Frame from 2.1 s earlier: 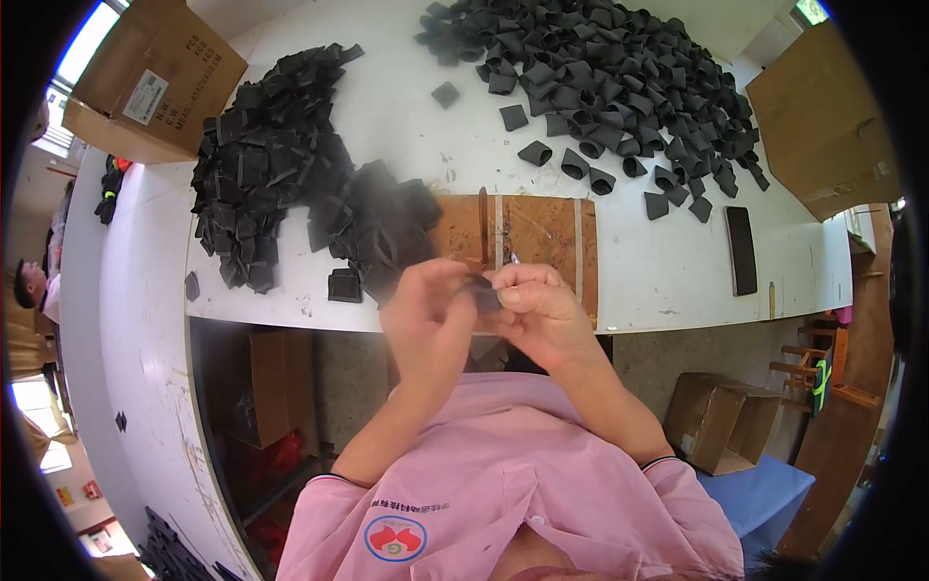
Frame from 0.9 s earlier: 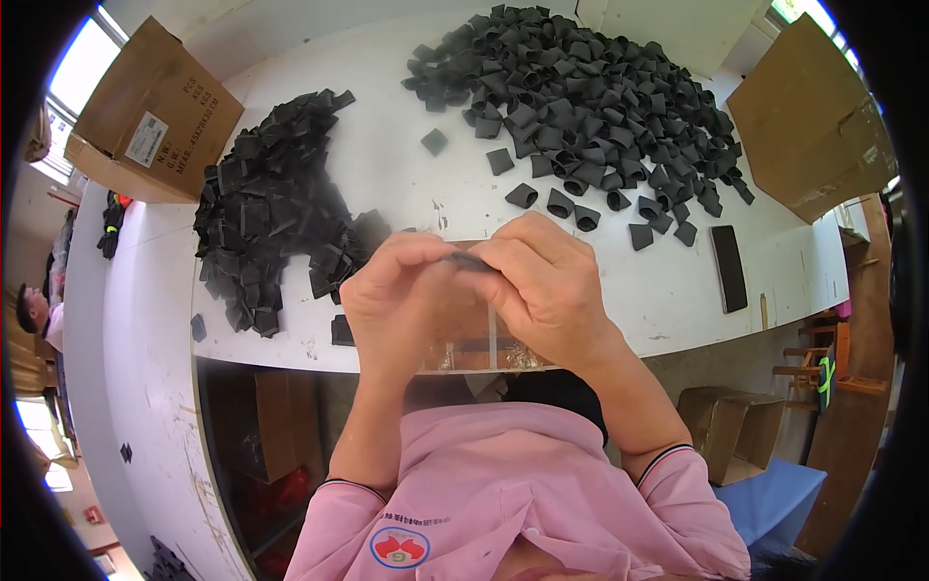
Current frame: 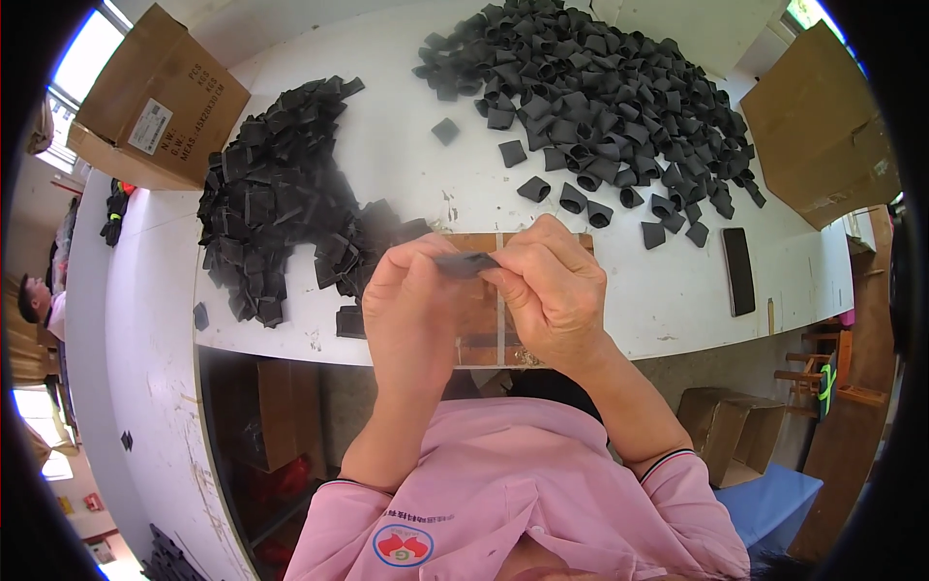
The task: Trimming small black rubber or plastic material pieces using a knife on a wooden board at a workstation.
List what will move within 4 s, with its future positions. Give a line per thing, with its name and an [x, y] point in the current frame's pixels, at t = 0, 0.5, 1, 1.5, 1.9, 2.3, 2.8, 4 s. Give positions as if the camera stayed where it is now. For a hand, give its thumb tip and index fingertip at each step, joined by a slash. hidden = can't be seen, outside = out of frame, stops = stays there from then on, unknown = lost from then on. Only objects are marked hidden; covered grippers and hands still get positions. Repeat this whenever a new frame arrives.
small black fabric sleeve: [350, 322] [350, 322] [350, 322] [350, 322] [350, 322] [351, 318] [343, 327] [459, 348]
left hand: [418, 265]/[437, 256] [454, 265]/[452, 254] [460, 265]/[456, 252] [463, 260]/[463, 254] [358, 346]/[351, 324] [358, 339]/[359, 326] [349, 334]/[350, 333] [469, 364]/[463, 356]
right hand: [487, 272]/[501, 267] [482, 274]/[493, 265] [494, 271]/[502, 263] [490, 263]/[502, 261] [525, 289]/[519, 295] [462, 362]/[464, 361] [456, 370]/[462, 369] [477, 373]/[475, 356]

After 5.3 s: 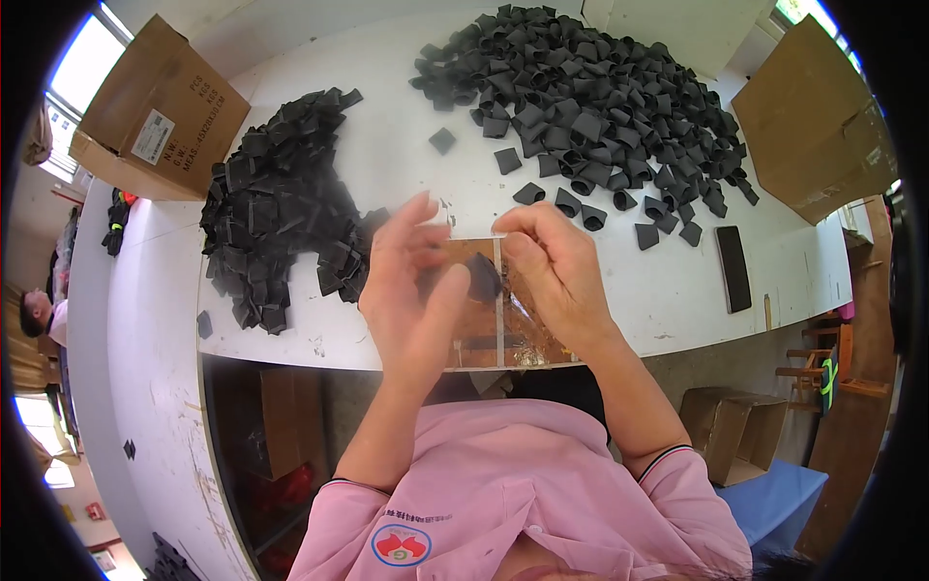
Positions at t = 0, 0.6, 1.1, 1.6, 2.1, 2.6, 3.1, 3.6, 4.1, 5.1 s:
small black fabric sleeve: [480, 277] [475, 275] [463, 264] [492, 289] [469, 315] [531, 316] hidden hidden hidden hidden
small black fabric sleeve: hidden hidden hidden hidden hidden hidden hidden [409, 340] [461, 335] [473, 283]
left hand: [458, 259]/[441, 218] [423, 269]/[435, 262] [461, 263]/[455, 248] [476, 301]/[477, 257] [437, 296]/[424, 248] [420, 363]/[410, 354] [376, 349]/[377, 334] [403, 353]/[403, 344] [463, 351]/[460, 348] [432, 274]/[447, 248]
right hand: [493, 254]/[500, 248] [503, 283]/[507, 267] [498, 285]/[506, 272] [508, 297]/[520, 293] [489, 316]/[506, 289] [562, 299]/[541, 299] [488, 355]/[482, 350] [480, 367]/[476, 364] [477, 365]/[484, 345] [494, 249]/[489, 286]

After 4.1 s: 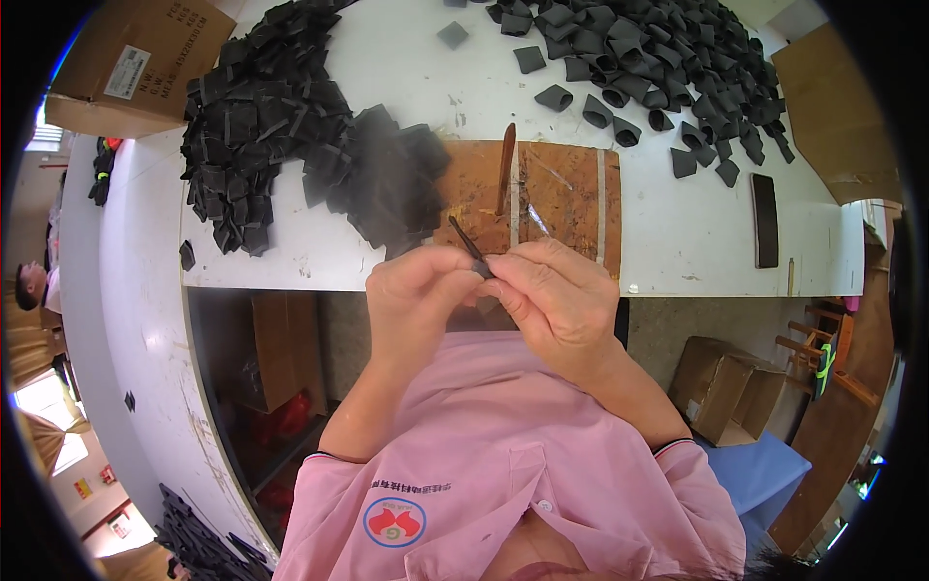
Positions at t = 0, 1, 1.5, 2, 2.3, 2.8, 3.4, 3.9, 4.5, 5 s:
small black fabric sleeve: [470, 250] [488, 187] [495, 171] [484, 159] [450, 151] [471, 179] [574, 13] [562, 77] stops
small black fabric sleeve: hidden hidden hidden hidden hidden hidden hidden [451, 262] [497, 278] [481, 244]
left hand: [473, 270]/[469, 265] [438, 165]/[460, 131] [483, 155]/[480, 105] [488, 156]/[493, 133] [398, 148]/[413, 131] [441, 171]/[445, 146] [406, 245]/[397, 226] [435, 286]/[440, 277] [468, 264]/[473, 262] [477, 265]/[473, 265]
right hand: [489, 288]/[501, 263] [526, 133]/[515, 184] [523, 166]/[539, 134] [505, 177]/[529, 167] [497, 175]/[516, 145] [513, 177]/[529, 166] [588, 72]/[579, 72] [465, 269]/[462, 271] [500, 268]/[488, 272] [498, 268]/[512, 251]

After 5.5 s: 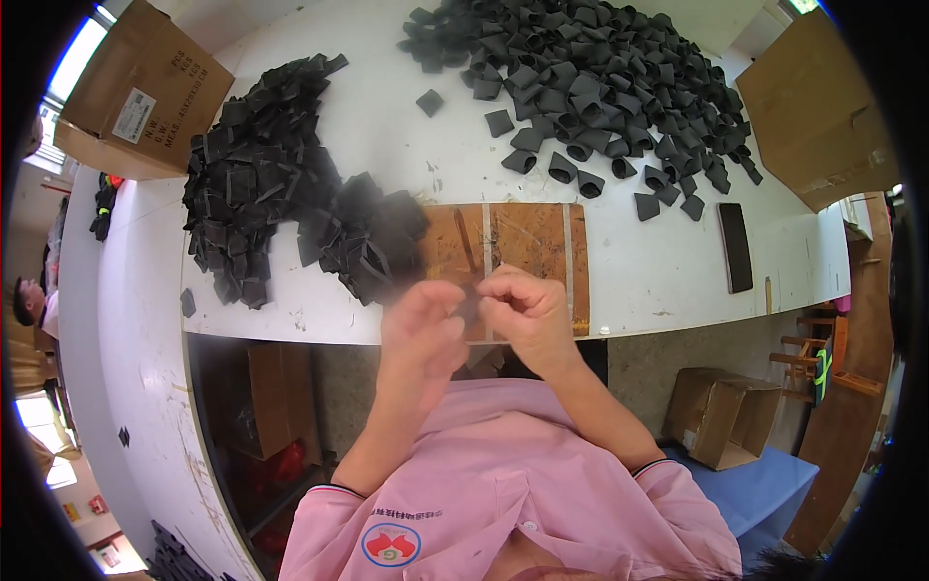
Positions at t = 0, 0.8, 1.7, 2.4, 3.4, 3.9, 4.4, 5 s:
small black fabric sleeve: [470, 302] [463, 237] [431, 223] [436, 224] hidden hidden hidden hidden
small black fabric sleeve: hidden hidden hidden hidden [472, 304] [484, 312] [476, 295] [449, 224]
left hand: [456, 311]/[452, 297] [424, 224]/[417, 191] [385, 217]/[397, 201] [440, 228]/[436, 218] [441, 305]/[437, 301] [469, 314]/[466, 308] [461, 303]/[456, 278] [408, 244]/[425, 199]
right hand: [484, 303]/[481, 293] [472, 205]/[481, 217] [460, 241]/[485, 238] [461, 242]/[485, 242] [471, 296]/[470, 291] [484, 295]/[487, 287] [491, 293]/[488, 286] [457, 202]/[465, 240]

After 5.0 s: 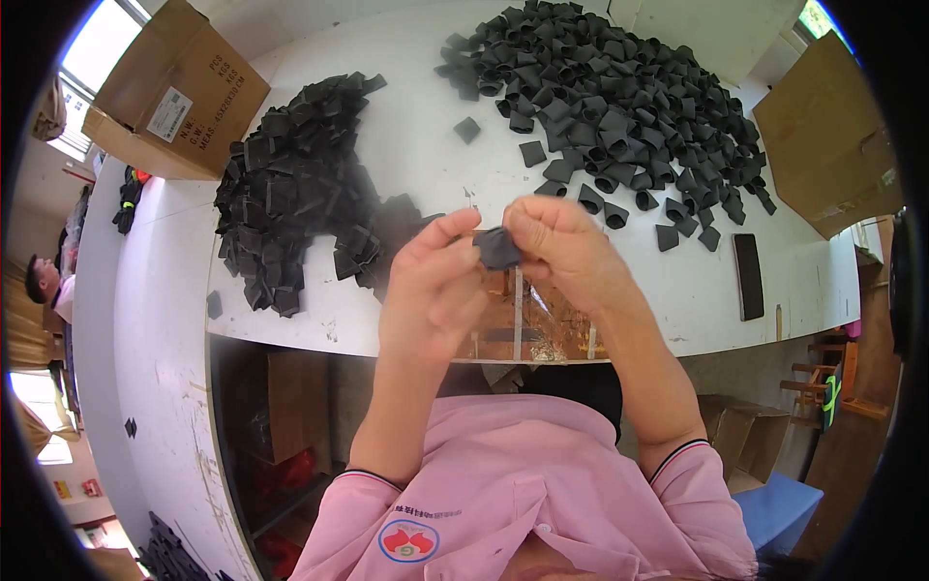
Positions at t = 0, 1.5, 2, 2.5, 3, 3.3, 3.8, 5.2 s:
small black fabric sleeve: hidden hidden hidden hidden hidden [422, 282] [486, 305] [488, 253]
left hand: [459, 264]/[476, 225] [478, 251]/[478, 243] [457, 263]/[458, 217] [480, 267]/[484, 271] [338, 247]/[331, 242] [392, 278]/[394, 269] [453, 302]/[464, 304] [453, 267]/[477, 225]
right hand: [505, 229]/[509, 264] [501, 269]/[515, 259] [522, 268]/[531, 241] [513, 253]/[516, 243] [580, 242]/[559, 245] [481, 330]/[489, 314] [517, 335]/[522, 332] [510, 235]/[510, 264]

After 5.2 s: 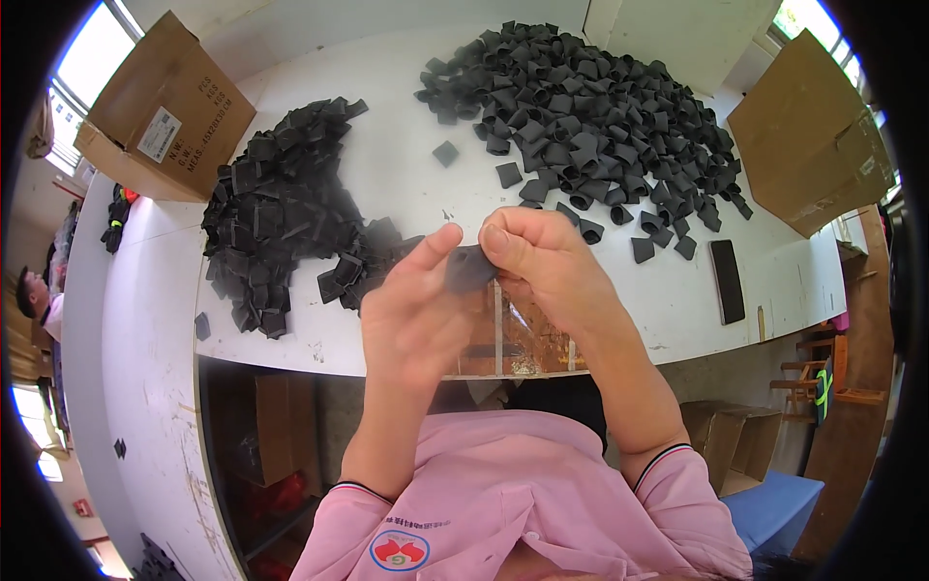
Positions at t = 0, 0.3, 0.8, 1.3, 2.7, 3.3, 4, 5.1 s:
small black fabric sleeve: [469, 269] [472, 271] [491, 280] [472, 281] hidden hidden hidden hidden
small black fabric sleeve: hidden hidden hidden hidden hidden [483, 337] [489, 334] [452, 254]
left hand: [436, 282]/[458, 242] [439, 264]/[457, 234] [477, 274]/[482, 249] [431, 274]/[439, 266] [423, 339]/[421, 331] [465, 342]/[466, 341] [476, 330]/[474, 311] [406, 247]/[426, 241]
right hand: [489, 251]/[490, 279] [486, 242]/[486, 272] [498, 269]/[507, 250] [494, 289]/[505, 281] [533, 283]/[524, 303] [495, 334]/[496, 330] [508, 325]/[503, 332] [482, 277]/[494, 250]

